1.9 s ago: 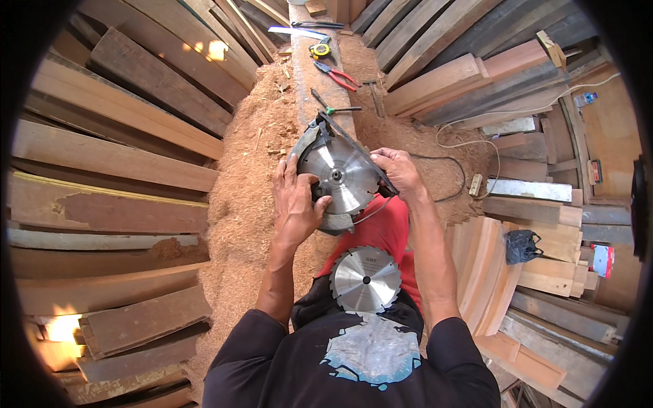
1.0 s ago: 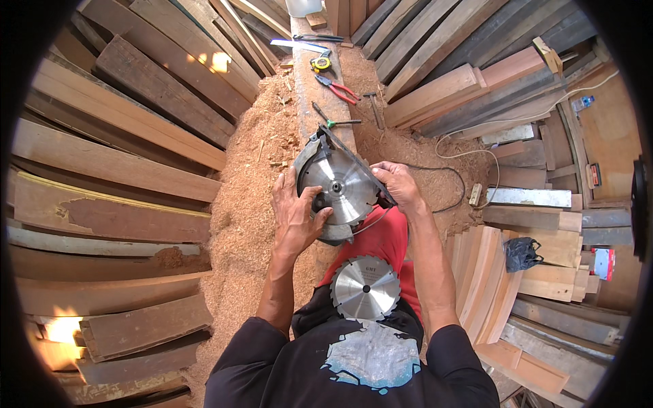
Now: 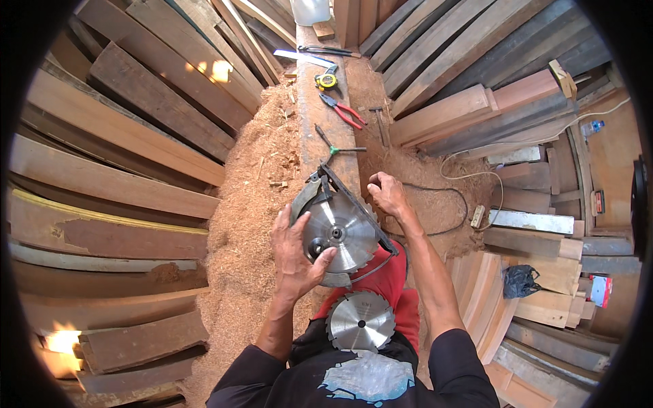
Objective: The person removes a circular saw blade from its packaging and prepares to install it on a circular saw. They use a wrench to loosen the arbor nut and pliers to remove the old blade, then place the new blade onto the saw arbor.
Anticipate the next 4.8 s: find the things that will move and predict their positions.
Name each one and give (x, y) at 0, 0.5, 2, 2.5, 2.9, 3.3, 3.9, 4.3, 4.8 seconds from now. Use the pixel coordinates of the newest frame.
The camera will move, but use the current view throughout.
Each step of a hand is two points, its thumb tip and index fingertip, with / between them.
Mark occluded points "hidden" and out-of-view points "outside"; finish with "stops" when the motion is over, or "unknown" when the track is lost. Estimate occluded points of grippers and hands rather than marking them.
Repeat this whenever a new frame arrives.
Y-shaped socket wrench with green hub: (333, 150) (333, 150) (329, 146) (314, 118) (348, 161) (427, 242) (419, 285) (411, 267) (431, 165)
left hand: (335, 250)/(306, 214) (288, 169)/(288, 167) (322, 159)/(320, 155) (307, 132)/(302, 127) (324, 171)/(314, 165) (386, 255)/(382, 246) (422, 278)/(439, 231) (364, 236)/(364, 193) (321, 254)/(321, 226)
right hand: (371, 185)/(373, 179) (380, 208)/(381, 205) (417, 252)/(414, 248) (431, 226)/(426, 220) (407, 206)/(422, 175) (415, 241)/(422, 231) (404, 276)/(414, 270) (401, 256)/(407, 251) (423, 154)/(425, 157)

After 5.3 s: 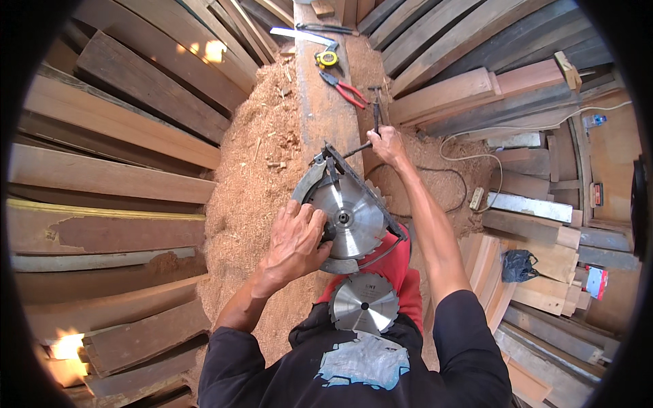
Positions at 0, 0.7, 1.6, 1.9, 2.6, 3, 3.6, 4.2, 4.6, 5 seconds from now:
Y-shaped socket wrench with green hub: (375, 138) (354, 140) stops
round black flange washer: (328, 233) (287, 196) (311, 151) stops
left hand: (325, 244)/(322, 221) (290, 207)/(286, 179) (307, 157)/(293, 138) (344, 186)/(329, 143) (330, 228)/(332, 212) (336, 225)/(325, 192) (335, 219)/(329, 190) (363, 192)/(367, 188) (364, 189)/(365, 184) (372, 197)/(374, 192)
right hand: (367, 133)/(373, 140) (347, 142)/(355, 136) (372, 190)/(365, 193) (371, 186)/(367, 189) (375, 191)/(372, 190) (379, 200)/(374, 194) (375, 206)/(365, 202) (364, 200)/(363, 194) (365, 201)/(368, 189) (367, 194)/(370, 185)

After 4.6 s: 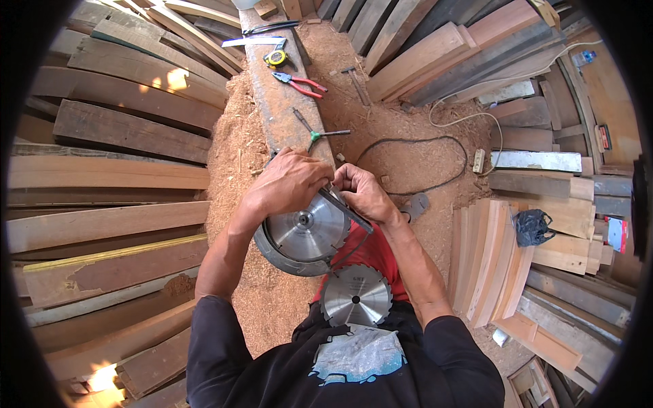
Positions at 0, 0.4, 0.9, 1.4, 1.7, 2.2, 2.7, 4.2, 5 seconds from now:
thin dark metal pin: (334, 190) (333, 189) (293, 128) (292, 132) (291, 135) (289, 143) stops
left hand: (323, 186)/(325, 180) (332, 193)/(335, 187) (278, 117)/(280, 115) (298, 134)/(291, 129) (297, 132)/(287, 122) (266, 190)/(254, 174) (292, 209)/(257, 172) (283, 189)/(284, 181) (303, 214)/(289, 165)
right hand: (333, 196)/(335, 183) (333, 188)/(335, 178) (346, 190)/(339, 190) (339, 197)/(339, 204) (339, 196)/(339, 202) (338, 189)/(334, 189) (342, 189)/(335, 191) (341, 186)/(335, 191) (339, 182)/(335, 187)

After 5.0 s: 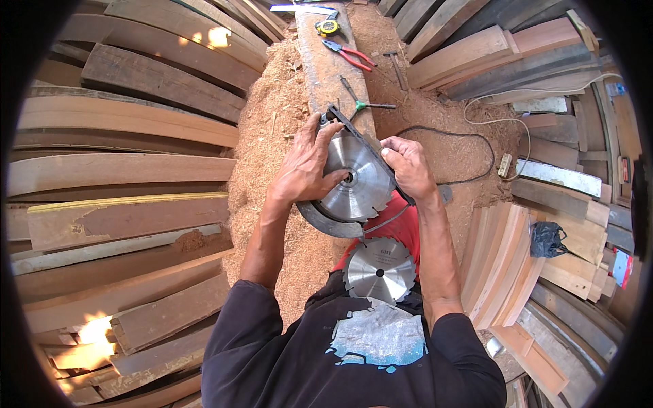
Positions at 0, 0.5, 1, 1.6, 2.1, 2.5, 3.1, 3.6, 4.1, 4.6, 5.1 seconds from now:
left hand: (343, 177)/(337, 125) (342, 174)/(334, 111) (344, 177)/(347, 115) (346, 149)/(351, 117) (352, 160)/(353, 115) (348, 180)/(356, 117) (326, 129)/(332, 98) (313, 148)/(311, 121) (346, 179)/(318, 124) (342, 174)/(315, 122) (342, 170)/(322, 117)

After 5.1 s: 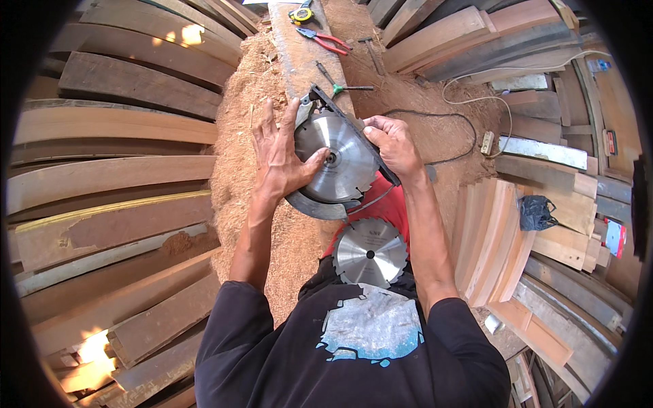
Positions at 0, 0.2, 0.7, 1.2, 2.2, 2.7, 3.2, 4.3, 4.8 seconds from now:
red-handled pliers: (321, 39) (321, 39) (321, 39) (321, 39) (321, 39) (321, 39) (321, 37) (391, 246) (369, 262)
left hand: (325, 151)/(301, 99) (334, 139)/(335, 95) (341, 121)/(333, 97) (338, 116)/(328, 93) (338, 117)/(326, 94) (338, 123)/(328, 97) (340, 134)/(330, 106) (338, 113)/(326, 91) (330, 107)/(325, 91)
right hand: (366, 130)/(357, 129) (366, 129)/(360, 126) (398, 136)/(392, 138) (348, 217)/(341, 228) (355, 217)/(361, 228) (397, 95)/(398, 96) (343, 59)/(339, 48) (403, 276)/(389, 258) (384, 284)/(367, 266)

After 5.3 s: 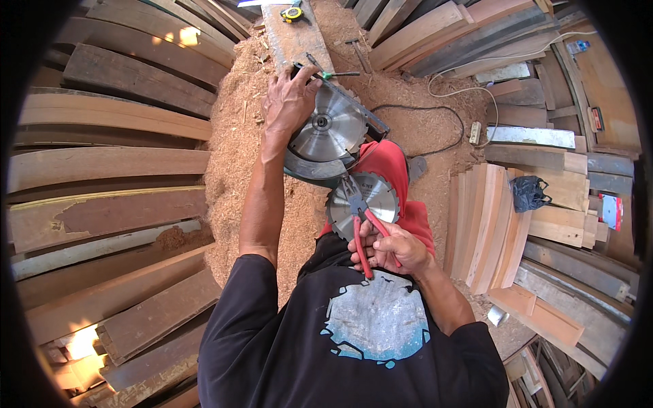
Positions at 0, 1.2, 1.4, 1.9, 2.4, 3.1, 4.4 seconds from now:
red-handled pliers: (362, 214) (366, 212) (366, 210) (406, 183) (404, 155) (403, 157) (362, 214)
left hand: (318, 82)/(313, 70) (317, 82)/(311, 70) (317, 82)/(311, 70) (316, 85)/(309, 70) (322, 86)/(293, 59) (325, 85)/(306, 63) (323, 83)/(306, 64)
right hand: (377, 244)/(365, 234) (383, 238)/(371, 232) (381, 239)/(374, 234) (411, 222)/(403, 206) (427, 182)/(425, 177) (418, 188)/(418, 186) (377, 245)/(372, 246)

